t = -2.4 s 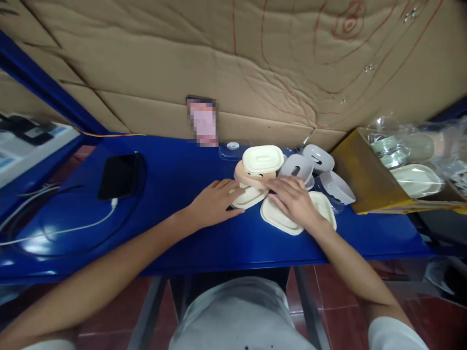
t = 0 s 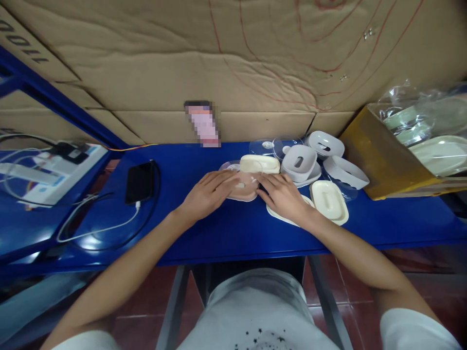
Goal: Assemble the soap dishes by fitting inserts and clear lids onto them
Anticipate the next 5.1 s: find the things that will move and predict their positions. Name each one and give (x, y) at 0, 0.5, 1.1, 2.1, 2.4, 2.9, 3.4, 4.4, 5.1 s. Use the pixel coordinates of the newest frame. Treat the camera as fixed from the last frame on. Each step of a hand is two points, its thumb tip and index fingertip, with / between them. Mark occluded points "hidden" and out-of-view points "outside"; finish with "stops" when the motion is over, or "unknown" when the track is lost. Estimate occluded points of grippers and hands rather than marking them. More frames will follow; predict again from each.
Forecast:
pink soap dish insert: (241, 186) (233, 185) (224, 195) (188, 186) (175, 186) stops
clear lid with sticker: (238, 176) (234, 180) (225, 190) (186, 182) (173, 183) stops
clear lid with sticker: (290, 147) (290, 147) (290, 147) (290, 147) (290, 147) (290, 147) (290, 147) (282, 154) (244, 187)
grey soap dish insert: (299, 161) (299, 161) (299, 161) (299, 161) (299, 161) (276, 162) (252, 191) (249, 201) (243, 193)
cream soap dish base: (289, 210) (289, 210) (289, 210) (294, 207) (264, 202) (255, 193) (257, 206) hidden hidden
left hand: (230, 189)/(242, 182) (233, 199)/(236, 176) (228, 213)/(235, 175) (193, 202)/(188, 160) (247, 227)/(256, 208) (238, 205)/(241, 203) (238, 206)/(248, 188) (246, 218)/(247, 190) (245, 210)/(239, 171)
right hand: (258, 191)/(255, 179) (261, 190)/(259, 177) (252, 211)/(249, 191) (273, 199)/(283, 206) (266, 193)/(256, 189) (272, 187)/(263, 175) (258, 213)/(253, 202) (275, 162)/(277, 163) (261, 185)/(261, 174)

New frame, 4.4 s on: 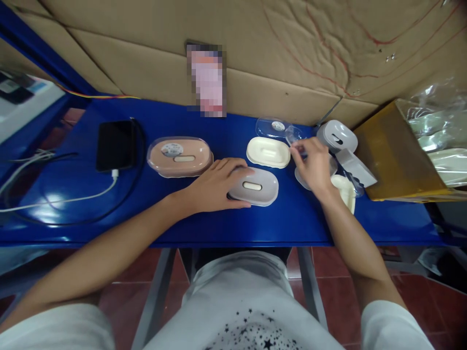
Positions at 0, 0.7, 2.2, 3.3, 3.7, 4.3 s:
clear lid with sticker: (296, 139) (250, 169) (244, 174) (245, 175) (241, 165) (219, 149)
grey soap dish insert: (253, 186) (249, 176) (245, 179) (244, 181) (240, 169) (220, 154)
cream soap dish base: (269, 152) (269, 152) (269, 152) (269, 152) (265, 151) (269, 176)
left hand: (249, 204)/(253, 174) (249, 195)/(248, 151) (240, 198)/(247, 158) (245, 197)/(251, 157) (237, 181)/(242, 164) (249, 198)/(260, 191)
right hand: (290, 148)/(290, 148) (273, 171)/(273, 158) (259, 196)/(246, 177) (254, 200)/(244, 170) (281, 168)/(274, 149) (293, 176)/(284, 178)

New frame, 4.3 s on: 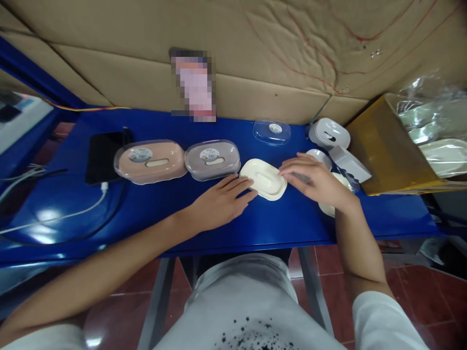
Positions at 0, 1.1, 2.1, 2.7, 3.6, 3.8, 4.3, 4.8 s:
clear lid with sticker: (271, 131) (271, 131) (271, 131) (271, 131) (271, 131) (271, 132) (277, 158) (257, 193)
grey soap dish insert: (319, 159) (306, 151) (257, 192) (253, 193) (255, 193) (255, 192) (255, 193) (257, 197)
cream soap dish base: (263, 179) (253, 190) (262, 219) (252, 208) hidden hidden hidden hidden
cream soap dish base: hidden (283, 164) (283, 164) (283, 164) (289, 173) (297, 184) stops
left hand: (245, 202)/(256, 194) (251, 207)/(249, 206) (252, 231)/(255, 234) (247, 214)/(260, 182) (246, 210)/(256, 191) (248, 212)/(255, 187) (247, 213)/(250, 170) (253, 219)/(251, 166)
right hand: (286, 177)/(278, 180) (302, 152)/(301, 148) (279, 188)/(270, 194) (260, 214)/(242, 206) (279, 163)/(276, 160) (277, 149)/(278, 132) (274, 177)/(270, 150) (269, 210)/(247, 201)

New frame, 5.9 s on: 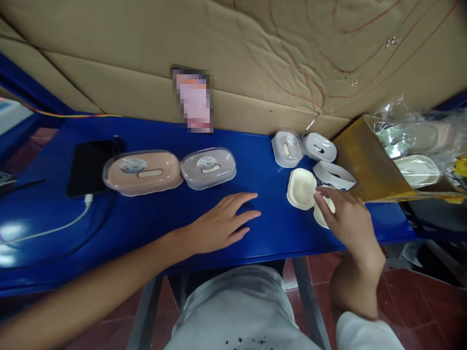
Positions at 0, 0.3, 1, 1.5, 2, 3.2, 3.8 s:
grey soap dish insert: (334, 175) (334, 175) (331, 174) (274, 208) (263, 215) (251, 200) (251, 201)
grey soap dish insert: (320, 148) (320, 148) (320, 148) (320, 148) (320, 148) (311, 154) (311, 148)
cream soap dish base: (324, 211) (304, 206) (287, 205) (261, 222) hidden hidden hidden
left hand: (246, 226)/(260, 216) (248, 226)/(263, 215) (254, 247)/(273, 226) (252, 234)/(265, 208) (252, 237)/(255, 218) (243, 215)/(253, 193) (241, 218)/(250, 181)
right hand: (314, 196)/(312, 189) (288, 233)/(282, 209) (330, 194)/(334, 177) (278, 231)/(269, 219) (306, 176)/(298, 162) (305, 168)/(306, 146) (323, 158)/(319, 152)

